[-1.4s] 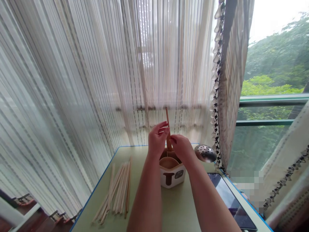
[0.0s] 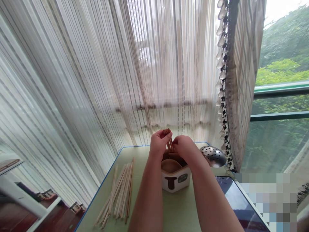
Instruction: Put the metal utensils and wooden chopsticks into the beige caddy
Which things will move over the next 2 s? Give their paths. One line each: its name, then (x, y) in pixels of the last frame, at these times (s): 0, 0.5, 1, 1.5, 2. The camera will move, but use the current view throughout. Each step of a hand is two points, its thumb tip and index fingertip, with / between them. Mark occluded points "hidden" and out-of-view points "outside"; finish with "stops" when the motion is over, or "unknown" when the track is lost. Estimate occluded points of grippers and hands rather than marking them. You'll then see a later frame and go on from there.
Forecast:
left hand: (173, 133)/(171, 130) (138, 129)/(133, 124) (127, 162)/(127, 160) (121, 157)/(126, 160) (120, 156)/(128, 160)
right hand: (174, 145)/(174, 146) (171, 145)/(169, 146) (135, 194)/(135, 197) (132, 185)/(131, 187) (134, 184)/(138, 183)

